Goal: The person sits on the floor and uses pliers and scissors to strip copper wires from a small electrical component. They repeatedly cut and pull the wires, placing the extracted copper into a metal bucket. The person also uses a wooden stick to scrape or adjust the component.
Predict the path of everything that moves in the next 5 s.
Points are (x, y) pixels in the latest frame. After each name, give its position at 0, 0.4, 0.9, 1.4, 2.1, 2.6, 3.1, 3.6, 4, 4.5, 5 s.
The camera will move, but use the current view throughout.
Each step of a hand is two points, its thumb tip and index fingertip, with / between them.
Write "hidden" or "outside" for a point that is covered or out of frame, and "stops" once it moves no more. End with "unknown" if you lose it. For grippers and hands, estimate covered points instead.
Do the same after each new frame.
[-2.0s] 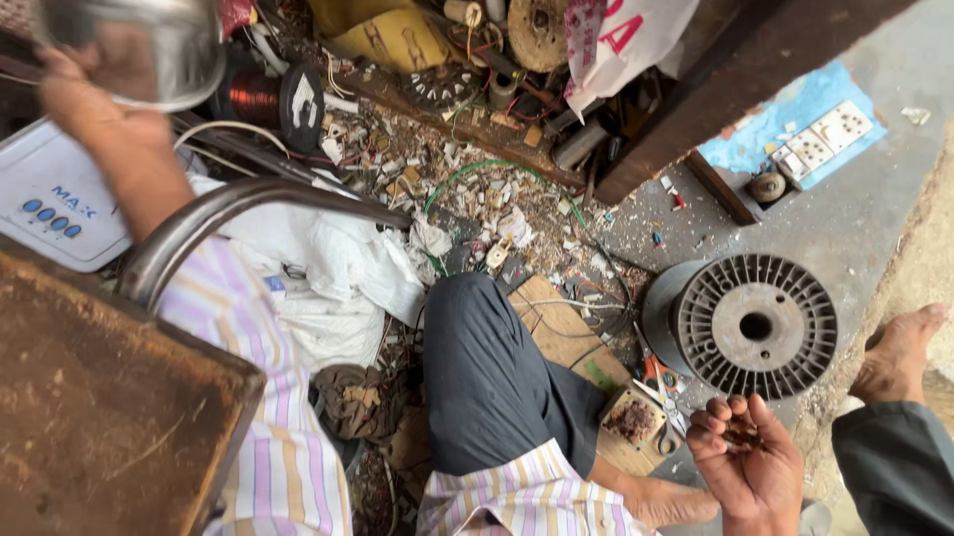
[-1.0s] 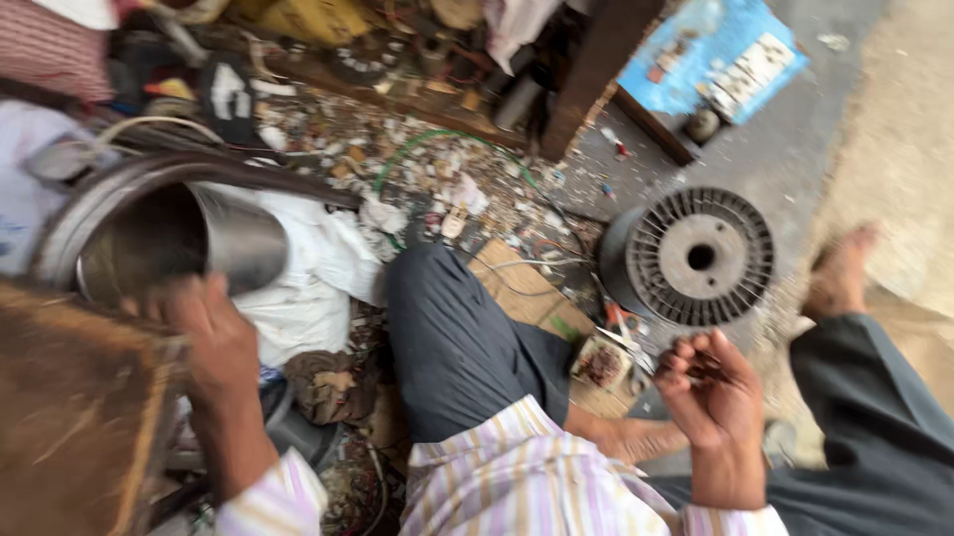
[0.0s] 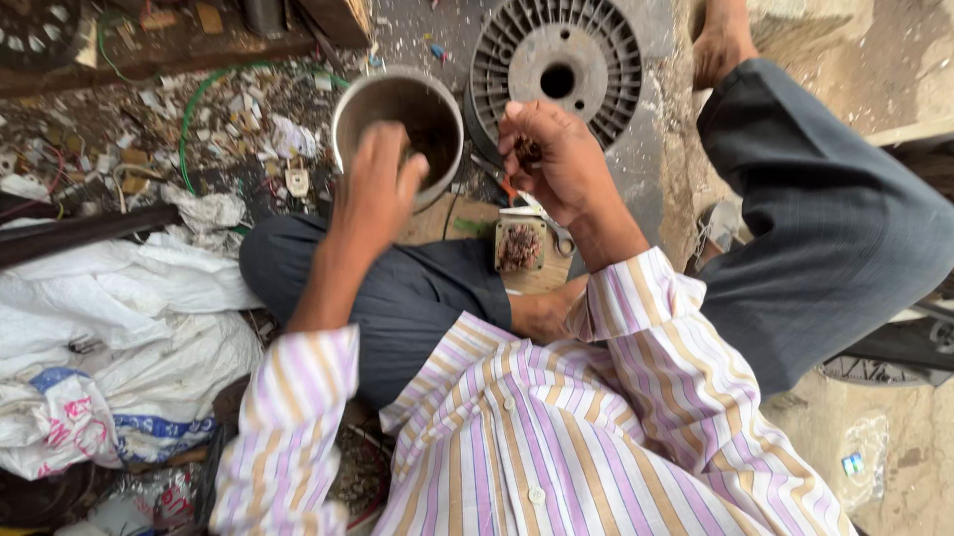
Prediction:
small metal bucket: (398, 137) (411, 105) stops
bunch of copper wire scraps: (528, 152) (493, 118) (419, 133) stops
square motor stator with copper windings: (520, 243) (520, 243) hidden hidden (530, 249) (515, 238) (492, 204) (491, 208) (495, 191) (530, 219) (536, 217)
blue-handled pliers: (549, 219) (549, 219) (549, 219) (549, 219) (549, 219) (545, 214) (540, 209) (548, 205) (615, 239) (588, 262) (599, 256)
left hand: (418, 168)/(405, 146) (451, 144)/(446, 137) (247, 147)/(232, 123) (337, 146)/(313, 118) (519, 276)/(526, 213) (517, 263)/(506, 202) (481, 218)/(491, 183) (473, 213)/(502, 174) (509, 215)/(489, 161) (553, 256)/(528, 161) (483, 193)/(526, 147)
right hand: (516, 105)/(512, 125) (491, 69)/(470, 85) (394, 75)/(392, 86) (397, 56)/(401, 71) (574, 245)/(568, 219) (551, 233)/(561, 204) (553, 229)/(562, 208) (569, 222)/(570, 205) (658, 192)/(650, 197) (578, 227)/(566, 219) (578, 223)/(557, 225)

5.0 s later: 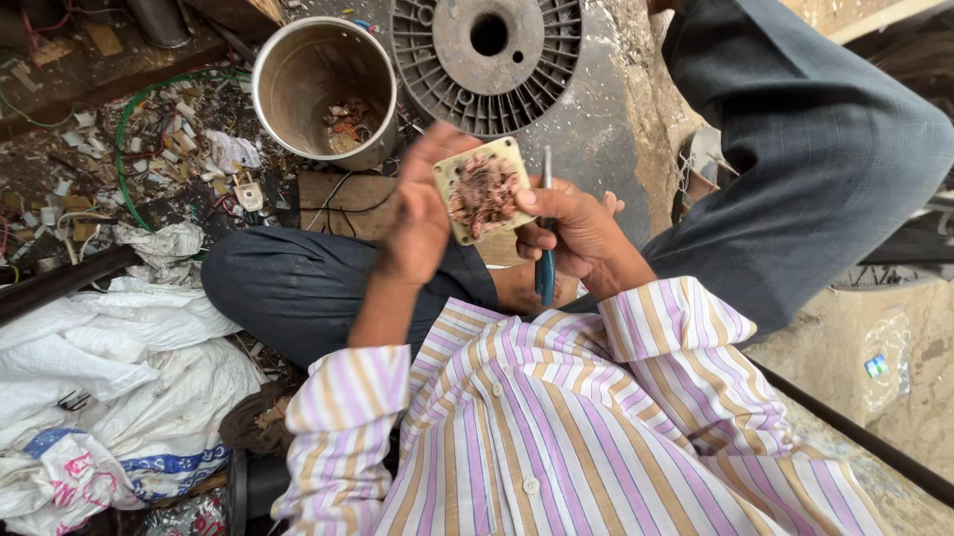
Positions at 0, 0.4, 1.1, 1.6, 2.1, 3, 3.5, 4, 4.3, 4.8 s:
square motor stator with copper windings: (484, 189) (434, 164) (412, 161) (417, 159) (423, 156) (357, 133) (287, 68) (285, 71) (292, 77) (302, 77)
blue-handled pliers: (546, 231) (551, 206) (523, 157) stops
grey-handled scissors: (492, 209) (492, 209) (502, 240) (510, 262) (483, 212) (407, 186) (317, 108) (302, 92) (298, 86) (331, 87)
left hand: (397, 189)/(449, 117) (386, 147)/(443, 126) (360, 143)/(424, 113) (363, 134)/(431, 104) (382, 130)/(440, 102) (283, 102)/(366, 63) (213, 45)/outside (214, 47)/(287, 8) (237, 54)/(307, 14) (253, 66)/(308, 15)
right hand: (527, 191)/(508, 194) (535, 200)/(541, 179) (525, 223)/(525, 202) (532, 319)/(508, 288) (521, 290)/(484, 227) (492, 262)/(455, 216) (405, 173)/(360, 156) (410, 176)/(368, 154) (425, 135)/(358, 148) (437, 117)/(381, 152)

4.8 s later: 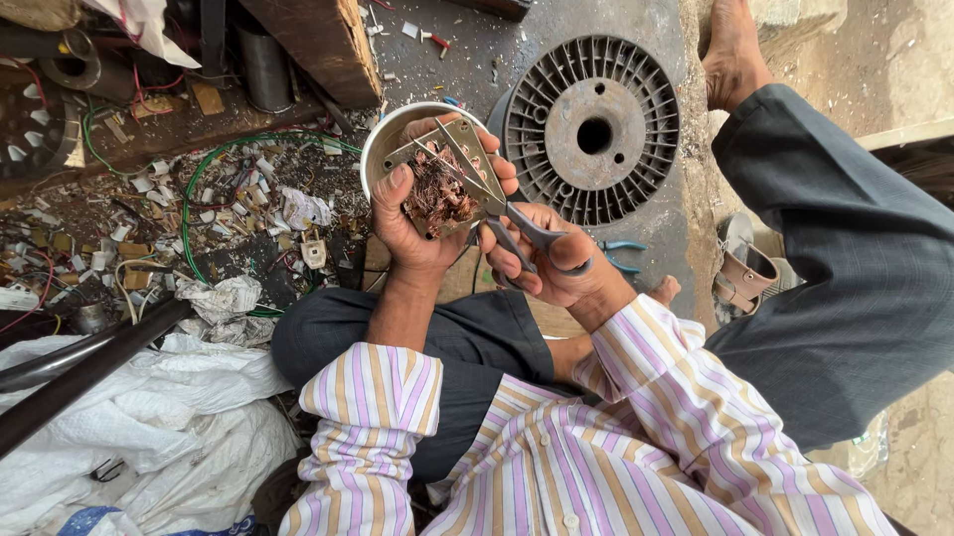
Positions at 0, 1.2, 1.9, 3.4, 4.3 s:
square motor stator with copper windings: (441, 179) (429, 154) (406, 137) (397, 148) (400, 153)
grey-handled scissors: (502, 208) (451, 210) (495, 130) (476, 234) (495, 214)
left hand: (401, 166)/(455, 122) (379, 143)/(407, 116) (412, 141)/(387, 103) (335, 140)/(371, 109) (332, 135)/(392, 114)
right hand: (580, 235)/(491, 245) (446, 206)/(441, 169) (463, 171)/(488, 130) (466, 298)/(485, 232) (516, 281)/(492, 251)

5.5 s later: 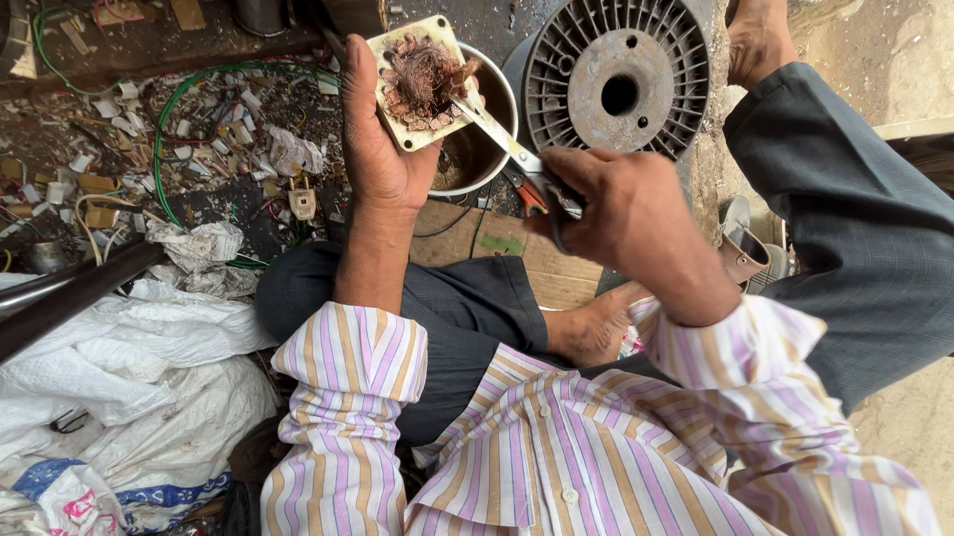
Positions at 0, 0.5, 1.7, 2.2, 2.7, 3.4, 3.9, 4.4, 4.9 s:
square motor stator with copper windings: (420, 83) (429, 79) (469, 121) (400, 68) (410, 94) (393, 95) (343, 84) (388, 146) (350, 150)
grey-handled scissors: (529, 165) (536, 147) (542, 162) (533, 152) (519, 83) (488, 77) (564, 44) (481, 176) (445, 161)
left hand: (351, 59)/(416, 39) (357, 58)/(417, 26) (442, 73)/(469, 68) (438, 71)/(397, 45) (389, 56)/(399, 54) (358, 66)/(373, 51) (262, 39)/(346, 22) (307, 106)/(422, 106) (251, 117)/(389, 109)
right hand: (527, 228)/(541, 163) (557, 200)/(576, 157) (563, 182)/(538, 141) (563, 203)/(555, 154) (473, 125)/(490, 80) (472, 127)/(487, 61) (511, 97)/outside (480, 242)/(499, 161) outside

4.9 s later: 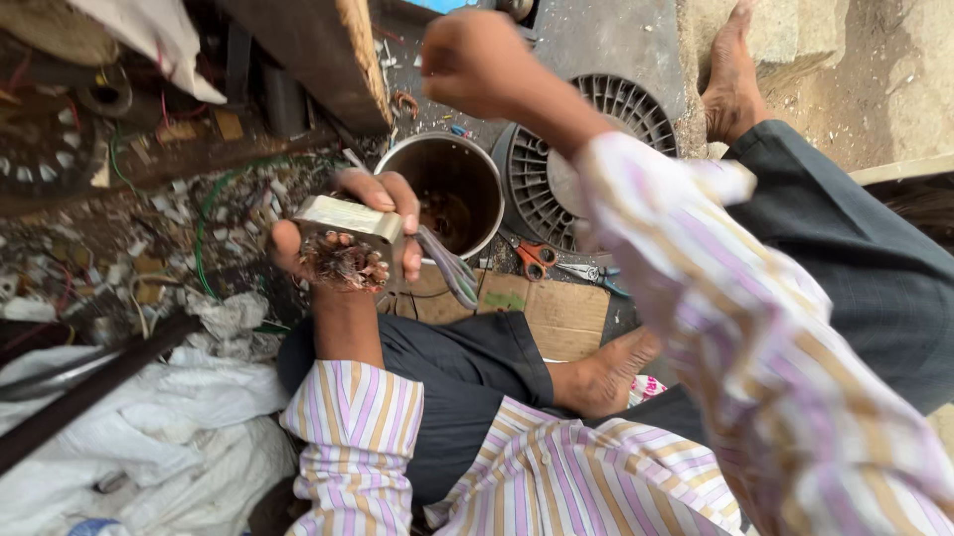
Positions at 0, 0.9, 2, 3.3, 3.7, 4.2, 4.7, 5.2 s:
square motor stator with copper windings: (347, 243) (361, 220) (411, 193) (442, 191) (431, 199) (441, 204) (415, 193) (421, 201)
grey-handled scissors: (428, 246) (426, 219) (534, 211) (457, 194) (455, 176) (452, 139) (452, 179) (447, 185)
left hand: (268, 225)/(379, 208) (299, 189)/(387, 170) (351, 169)/(410, 146) (397, 156)/(423, 164) (408, 162)/(433, 156) (435, 179)/(449, 174) (398, 162)/(415, 159) (416, 166)/(427, 159)
right hand: (430, 88)/(433, 73) (462, 148)/(443, 129) (506, 262)/(513, 234) (443, 211)/(475, 181) (449, 206)/(468, 187) (473, 154)/(476, 144) (429, 214)/(456, 189) (451, 188)/(459, 182)

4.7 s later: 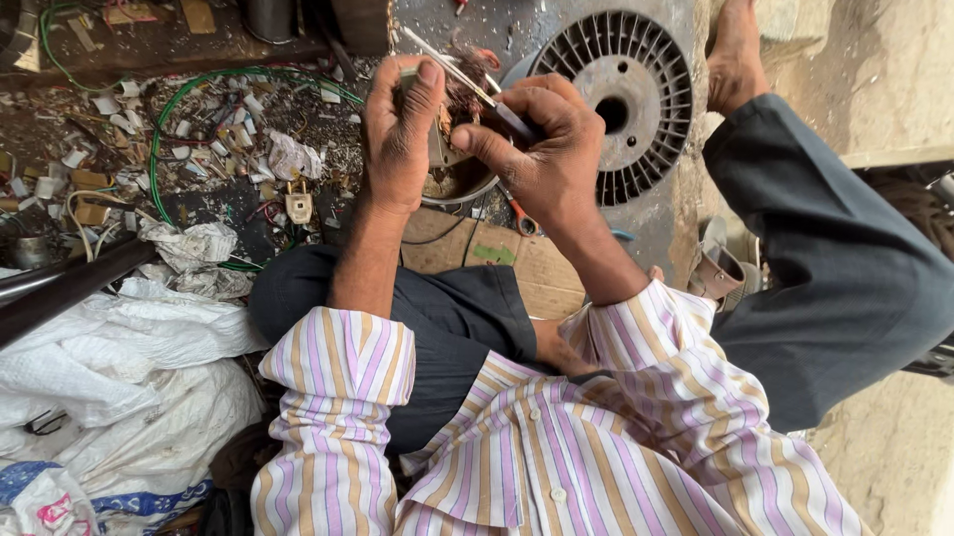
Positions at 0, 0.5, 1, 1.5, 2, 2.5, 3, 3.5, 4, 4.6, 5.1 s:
square motor stator with copper windings: (437, 119) (444, 128) (451, 122) (466, 115) (449, 120) (460, 126) (462, 127) (462, 131) (457, 135) (446, 118) (434, 108)
grey-handled scissors: (489, 104) (483, 110) (480, 86) (547, 178) (502, 211) (493, 196) (488, 192) (494, 169) (486, 181) (488, 220) (501, 210)
left hand: (426, 77)/(439, 80) (449, 84)/(455, 81) (448, 88)/(455, 84) (414, 69)/(446, 67) (440, 82)/(446, 73) (434, 80)/(456, 73) (432, 77)/(457, 75) (453, 86)/(470, 89) (425, 90)/(454, 78) (384, 73)/(442, 62) (400, 74)/(421, 57)
right hand: (459, 142)/(490, 117) (486, 115)/(497, 109) (498, 95)/(506, 89) (550, 230)/(525, 167) (499, 295)/(490, 236) (469, 264)/(484, 203) (462, 266)/(492, 204) (461, 235)/(503, 174) (453, 263)/(482, 191) (475, 296)/(479, 240) (495, 263)/(486, 243)

